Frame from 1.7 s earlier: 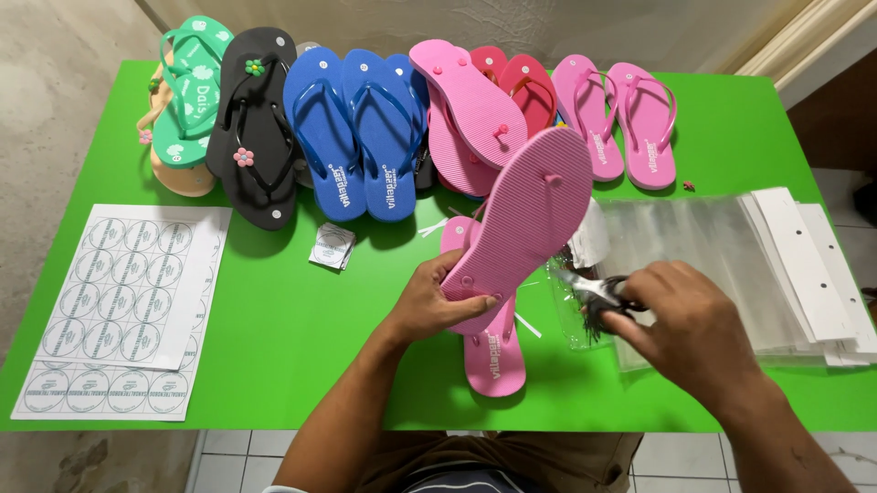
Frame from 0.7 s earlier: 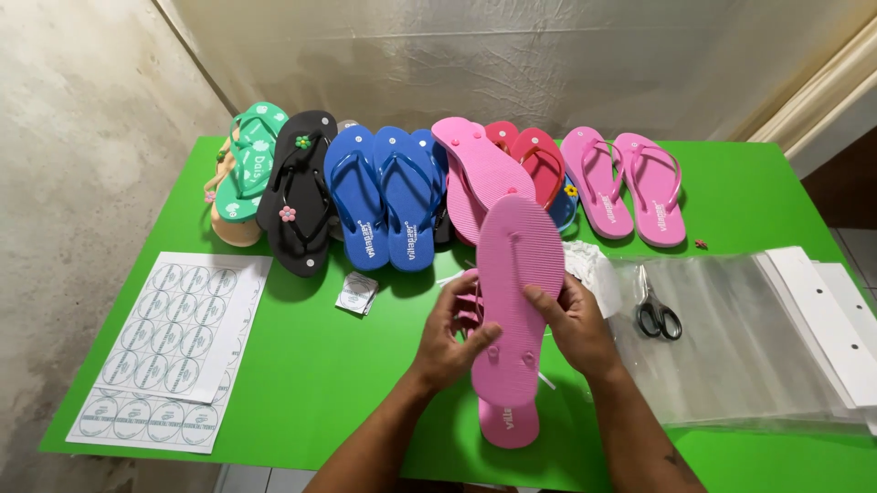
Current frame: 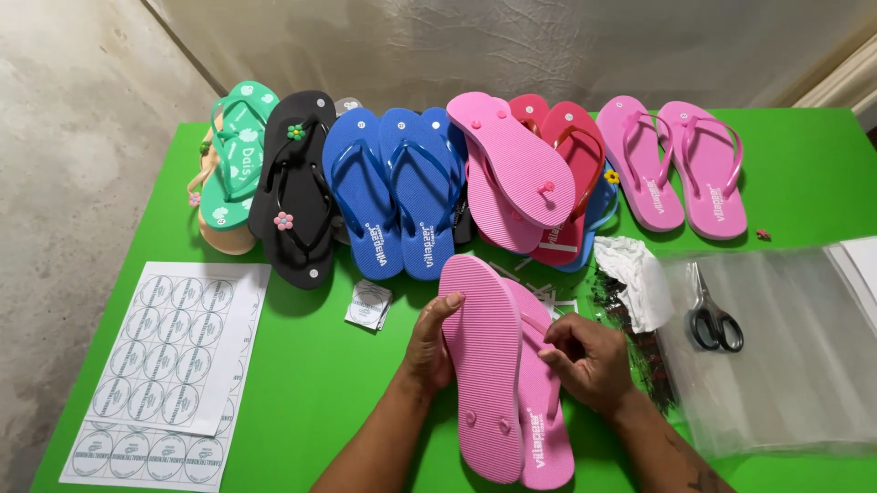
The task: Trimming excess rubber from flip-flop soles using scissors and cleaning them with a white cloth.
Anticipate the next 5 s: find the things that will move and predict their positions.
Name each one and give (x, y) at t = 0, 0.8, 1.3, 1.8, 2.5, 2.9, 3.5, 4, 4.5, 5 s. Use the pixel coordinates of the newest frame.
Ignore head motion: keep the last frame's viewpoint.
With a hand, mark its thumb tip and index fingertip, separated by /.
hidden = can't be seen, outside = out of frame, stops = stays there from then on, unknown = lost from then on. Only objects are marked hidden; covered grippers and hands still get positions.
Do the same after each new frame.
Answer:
pink flip-flop: (485, 367) (478, 403) (483, 373) (478, 360) (525, 310) (533, 294) (528, 300) (533, 301) (489, 288) (468, 277)
crumpled white cloth: (633, 278) (633, 278) (633, 278) (622, 268) (623, 247) (585, 231) (579, 240) (569, 235) (523, 262) (584, 239)
left hand: (460, 297)/(478, 297) (439, 318)/(489, 295) (473, 344)/(501, 296) (454, 311)/(502, 284) (528, 272)/(549, 245) (565, 278)/(569, 225) (570, 281)/(564, 228) (577, 280)/(558, 221) (494, 238)/(492, 209) (418, 202)/(452, 204)
right hand: (542, 352)/(549, 349) outside/(486, 378) (513, 458)/(514, 361) (633, 288)/(645, 286) (646, 231)/(635, 252) (614, 220)/(580, 247) (625, 221)/(562, 264) (587, 223)/(554, 264) (515, 264)/(524, 273) (628, 245)/(587, 257)

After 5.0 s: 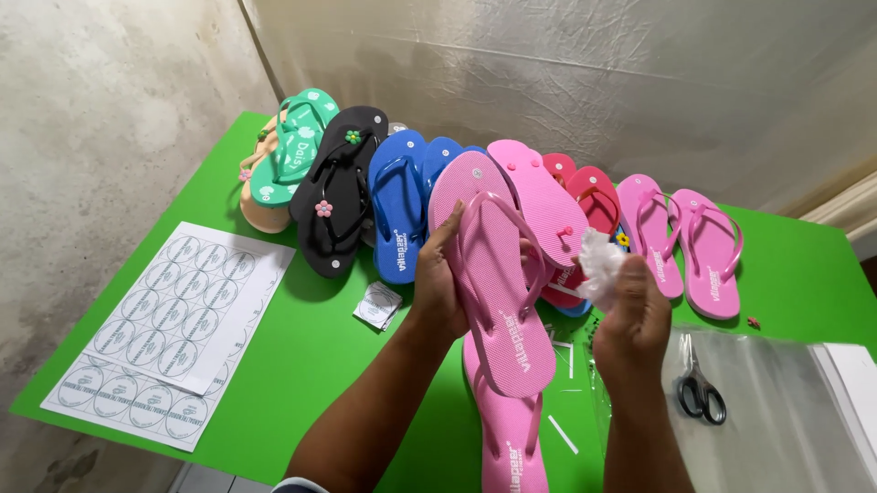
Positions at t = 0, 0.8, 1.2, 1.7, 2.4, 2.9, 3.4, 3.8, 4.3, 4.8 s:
pink flip-flop: (493, 274) (553, 280) (559, 278) (473, 261) (518, 303) (479, 275) (467, 264) (482, 271) (539, 349) (533, 350)
crumpled white cloth: (600, 266) (594, 278) (598, 261) (503, 292) (542, 283) (497, 306) (505, 291) (591, 316) (657, 259) (607, 253)
left hand: (466, 198)/(493, 207) (561, 297)/(549, 214) (578, 313)/(530, 205) (444, 216)/(476, 205) (501, 221)/(543, 239) (424, 206)/(478, 191) (391, 197)/(476, 195) (405, 192)/(488, 191) (558, 249)/(592, 308) (553, 238)/(598, 294)
right hand: (639, 274)/(599, 284) (610, 250)/(584, 259) (584, 280)/(549, 304) (491, 307)/(501, 318) (544, 279)/(543, 272) (508, 325)/(496, 310) (521, 316)/(507, 297) (556, 307)/(597, 340) (643, 270)/(678, 246) (596, 265)/(621, 264)

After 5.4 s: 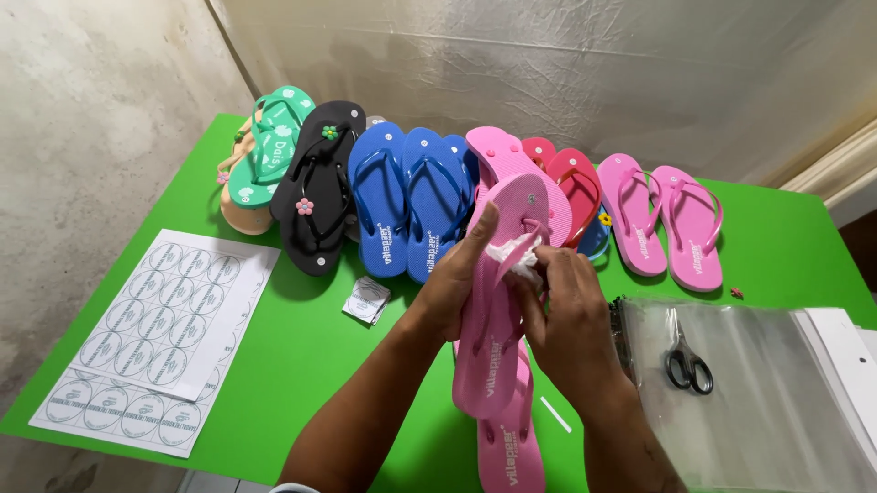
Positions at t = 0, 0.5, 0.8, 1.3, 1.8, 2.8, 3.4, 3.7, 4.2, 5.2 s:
pink flip-flop: (499, 296) (468, 270) (447, 261) (359, 219) (327, 296) (404, 429) (408, 424) (420, 399) stops
pink flip-flop: (507, 425) (507, 425) (507, 425) (507, 425) (507, 425) (507, 425) (487, 403) (498, 403) (463, 425) (494, 464)
crumpled white cloth: (518, 262) (486, 268) (484, 280) (488, 309) (544, 347) (542, 382) (547, 393) (563, 406) (573, 411) (540, 387)
left hand: (497, 200)/(537, 232) (454, 191)/(503, 208) (428, 183)/(469, 175) (289, 179)/(371, 150) (269, 249)/(333, 216) (405, 404)/(380, 362) (411, 384)/(383, 349) (460, 379)/(438, 323) (434, 375)/(426, 342) (493, 388)/(509, 401)
right hand: (511, 274)/(531, 261) (491, 292)/(488, 263) (479, 301)/(489, 291) (493, 334)/(491, 321) (556, 350)/(543, 354) (521, 372)/(529, 401) (532, 376)/(538, 406) (551, 392)/(547, 415) (556, 402)/(541, 409) (533, 393)/(541, 395)

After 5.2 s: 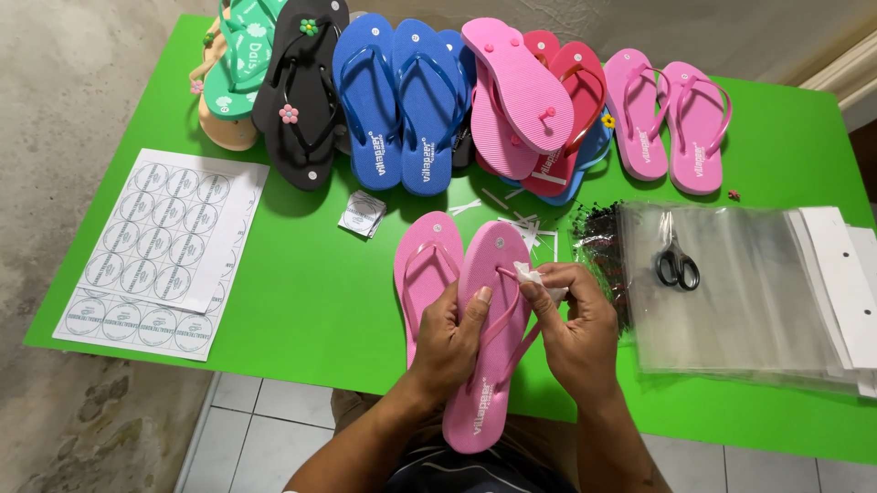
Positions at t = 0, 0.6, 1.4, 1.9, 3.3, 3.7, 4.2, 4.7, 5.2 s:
pink flip-flop: (488, 336) (479, 316) (489, 329) (478, 314) (459, 305) (474, 315) (455, 295) (449, 292) (471, 308)
crumpled white cloth: (533, 278) (531, 286) (542, 279) (531, 287) (493, 319) (489, 280) (478, 321) (474, 329) (490, 305)
left hand: (488, 279)/(503, 291) (473, 288)/(485, 282) (488, 279)/(493, 272) (474, 273)/(466, 238) (446, 267)/(452, 249) (460, 282)/(453, 239) (427, 256)/(421, 216) (415, 253)/(440, 225) (443, 272)/(457, 239)
right hand: (527, 283)/(534, 286) (532, 285)/(508, 304) (536, 278)/(524, 285) (520, 282)/(511, 313) (492, 322)/(495, 315) (489, 290)/(495, 273) (473, 337)/(475, 321) (466, 339)/(470, 326) (495, 299)/(480, 279)

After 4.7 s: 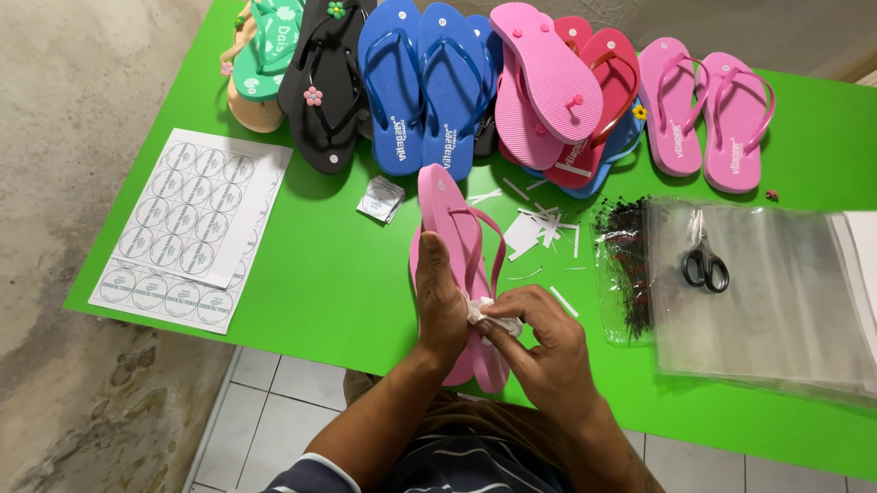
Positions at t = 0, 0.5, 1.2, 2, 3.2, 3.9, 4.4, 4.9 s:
pink flip-flop: (417, 270) (417, 270) (417, 270) (417, 270) (417, 270) (417, 270) (417, 270) (445, 306)
pink flip-flop: (465, 278) (487, 297) (461, 282) (452, 273) (464, 329) (420, 369) (469, 374) (543, 317)
crumpled white cloth: (488, 316) (506, 294) (487, 328) (471, 306) (548, 279) (620, 234) (579, 241) (579, 241)
left hand: (432, 236)/(459, 211) (460, 258)/(476, 227) (418, 229)/(433, 206) (390, 224)/(424, 192) (420, 268)/(477, 260) (389, 316)/(390, 294) (433, 334)/(435, 307) (427, 270)/(411, 237)
right hand: (479, 326)/(484, 313) (511, 288)/(497, 268) (483, 332)/(475, 308) (486, 328)/(475, 301) (544, 288)/(552, 279) (619, 242)/(628, 229) (498, 400)/(493, 362) (572, 339)/(578, 314)

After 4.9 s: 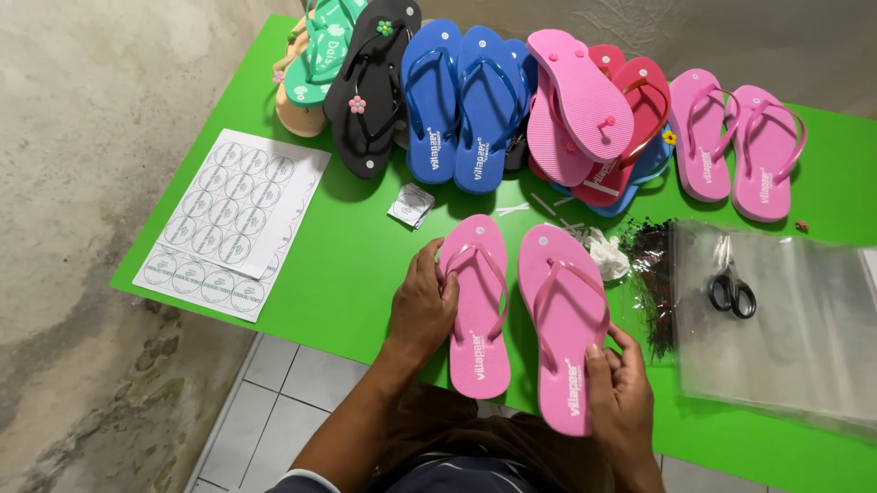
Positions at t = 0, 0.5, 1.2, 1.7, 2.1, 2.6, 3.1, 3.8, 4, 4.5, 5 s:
pink flip-flop: (474, 305) (470, 303) (463, 287) stops
pink flip-flop: (565, 329) (537, 298) (527, 294) stops
left hand: (454, 275)/(440, 242) (464, 307)/(428, 267) (464, 322)/(438, 261) (458, 319)/(465, 276) (464, 349)/(462, 274) (467, 347)/(464, 271) (467, 347)/(463, 271) (469, 323)/(458, 259) (468, 255)/(464, 224) (469, 233)/(468, 225) (468, 233)/(468, 224)
right hand: (594, 351)/(600, 329) (553, 325)/(572, 303) (537, 337)/(559, 306) (542, 306)/(538, 290) (550, 303)/(547, 278) (533, 305)/(538, 282) stops

